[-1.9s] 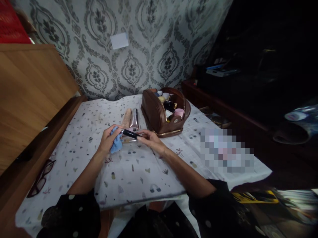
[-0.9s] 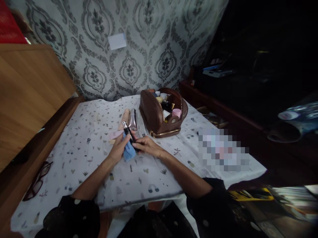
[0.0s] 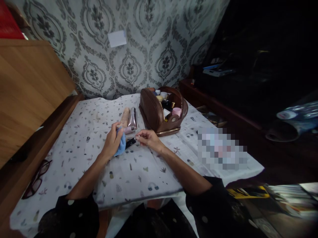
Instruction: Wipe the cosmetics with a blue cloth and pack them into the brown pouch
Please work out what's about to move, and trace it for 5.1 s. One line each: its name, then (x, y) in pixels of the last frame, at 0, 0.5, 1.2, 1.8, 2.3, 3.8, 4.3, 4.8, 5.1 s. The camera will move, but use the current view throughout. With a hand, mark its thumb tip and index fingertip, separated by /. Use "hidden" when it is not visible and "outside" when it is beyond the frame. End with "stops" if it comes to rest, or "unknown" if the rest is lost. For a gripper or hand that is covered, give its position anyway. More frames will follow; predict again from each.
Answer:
blue cloth: (121, 145) (133, 141) (116, 138) (113, 138) (109, 125) (127, 145) (123, 142) (120, 140) (118, 144)
black cosmetic tube: (131, 142) (138, 142) (130, 136) (128, 135) (127, 134) (132, 138) (131, 139) (129, 136) (130, 137)
left hand: (123, 130)/(123, 124) (137, 147)/(134, 145) (125, 142)/(125, 140) (121, 129)/(117, 134) (113, 125)/(107, 120) (129, 135)/(128, 136) (131, 141)/(128, 138) (124, 139)/(123, 134) (128, 141)/(123, 136)
right hand: (134, 138)/(136, 138) (134, 140)/(136, 140) (138, 132)/(141, 134) (137, 135)/(138, 133) (138, 131)/(141, 134) (136, 136)/(137, 137) (135, 136)/(137, 138) (138, 134)/(138, 133) (137, 133)/(141, 135)

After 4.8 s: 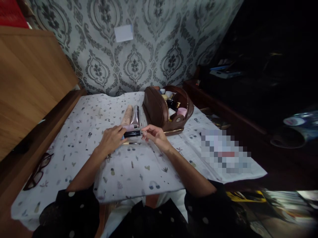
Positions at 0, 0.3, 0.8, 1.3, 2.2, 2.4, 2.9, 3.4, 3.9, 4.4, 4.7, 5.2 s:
blue cloth: (122, 138) (121, 142) (120, 137) (139, 136) (123, 141) (123, 142) (122, 143) (115, 134) (131, 143) (123, 145) stops
black cosmetic tube: (132, 134) (133, 134) (133, 135) (135, 134) (137, 132) (137, 133) (136, 134) (133, 134) (140, 135) stops
left hand: (127, 136)/(125, 132) (131, 138)/(125, 133) (119, 121)/(120, 121) (142, 143)/(136, 138) (132, 137)/(124, 138) (131, 136)/(124, 138) (127, 131)/(118, 140) (121, 123)/(118, 122) (141, 139)/(134, 140) (134, 139)/(126, 141) (134, 139)/(127, 141) (135, 141)/(129, 142)
right hand: (143, 132)/(142, 132) (142, 131)/(144, 133) (141, 133)/(143, 133) (139, 137)/(142, 138) (147, 127)/(147, 128) (147, 126)/(149, 130) (146, 128)/(147, 130) (145, 131)/(145, 130) (145, 135)/(142, 133) (150, 128)/(146, 126) (149, 128)/(146, 128) (151, 126)/(150, 128)

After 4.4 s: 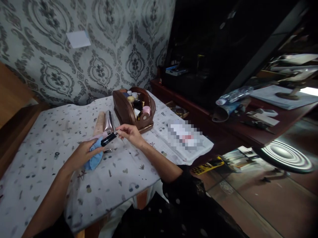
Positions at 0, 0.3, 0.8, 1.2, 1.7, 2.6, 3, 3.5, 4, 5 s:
blue cloth: (94, 156) (94, 156) (96, 156) (97, 157) (89, 150) (106, 153) (114, 153) (134, 125) (130, 120) (130, 118)
black cosmetic tube: (108, 139) (108, 140) (110, 140) (112, 139) (103, 137) (106, 131) (132, 136) (170, 126) (156, 87) hidden
left hand: (105, 147)/(98, 151) (105, 147)/(100, 150) (106, 149)/(101, 151) (109, 151)/(108, 145) (96, 141)/(89, 147) (110, 142)/(109, 145) (122, 148)/(119, 154) (133, 125)/(141, 114) (122, 122)/(134, 108) (126, 119)/(133, 107)
right hand: (117, 132)/(116, 130) (116, 132)/(117, 132) (118, 130)/(120, 132) (118, 126)/(125, 132) (117, 129)/(124, 137) (108, 149)/(118, 150) (128, 139)/(128, 137) (173, 128)/(169, 122) (156, 92)/(153, 86) (141, 95)/(140, 99)

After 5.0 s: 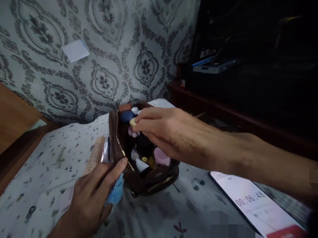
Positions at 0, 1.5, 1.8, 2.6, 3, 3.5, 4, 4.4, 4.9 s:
blue cloth: (116, 190) (66, 192) (51, 235) outside outside outside outside outside outside
brown cosmetics pouch: (143, 152) (142, 143) stops
left hand: (110, 184)/(124, 159) (73, 175)/(75, 157) (63, 222)/(72, 211) outside outside outside/(68, 210) outside/(64, 233) outside/(69, 214) outside/(67, 221)

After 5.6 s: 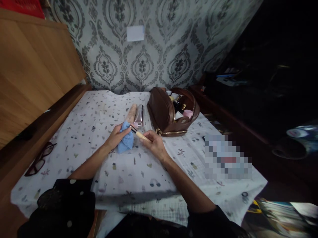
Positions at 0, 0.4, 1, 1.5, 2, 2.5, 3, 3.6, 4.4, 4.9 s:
blue cloth: (126, 139) (126, 139) (128, 138) (136, 144) (129, 136) (137, 131) (135, 133) (132, 130) (134, 137) (132, 144)
beige concealer tube with metallic cap: (141, 135) (139, 136) (141, 135) (142, 136) (144, 139) (144, 142) (140, 139) (139, 141) (130, 142) (144, 136)
left hand: (132, 128)/(134, 126) (132, 128)/(133, 128) (132, 126)/(133, 128) (141, 133)/(143, 134) (122, 118)/(124, 126) (132, 124)/(136, 128) (137, 129)/(128, 129) (131, 125)/(124, 126) (138, 134)/(134, 131) (138, 140)/(136, 137)
right hand: (138, 139)/(142, 138) (139, 139)/(138, 141) (138, 138)/(142, 139) (142, 136)/(141, 144) (144, 136)/(139, 142) (142, 135)/(141, 141) (135, 144)/(139, 141) (141, 137)/(134, 144) (142, 135)/(142, 138) (154, 127)/(153, 129)

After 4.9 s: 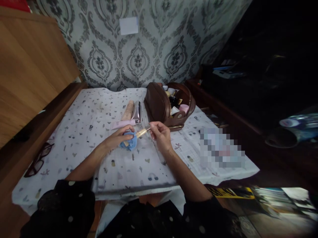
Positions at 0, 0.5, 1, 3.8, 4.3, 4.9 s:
blue cloth: (129, 141) (129, 141) (137, 151) (168, 108) stops
beige concealer tube with metallic cap: (141, 133) (144, 132) (151, 139) (214, 81) (164, 94) (163, 94)
brown cosmetics pouch: (169, 106) (169, 106) (169, 106) (176, 107) stops
left hand: (135, 136)/(133, 134) (136, 133)/(132, 132) (147, 144)/(143, 143) (163, 106)/(170, 96) stops
right hand: (150, 123)/(150, 125) (155, 121)/(158, 127) (159, 124)/(161, 130) (212, 78)/(212, 79) (163, 85)/(164, 80) (166, 81)/(163, 82)

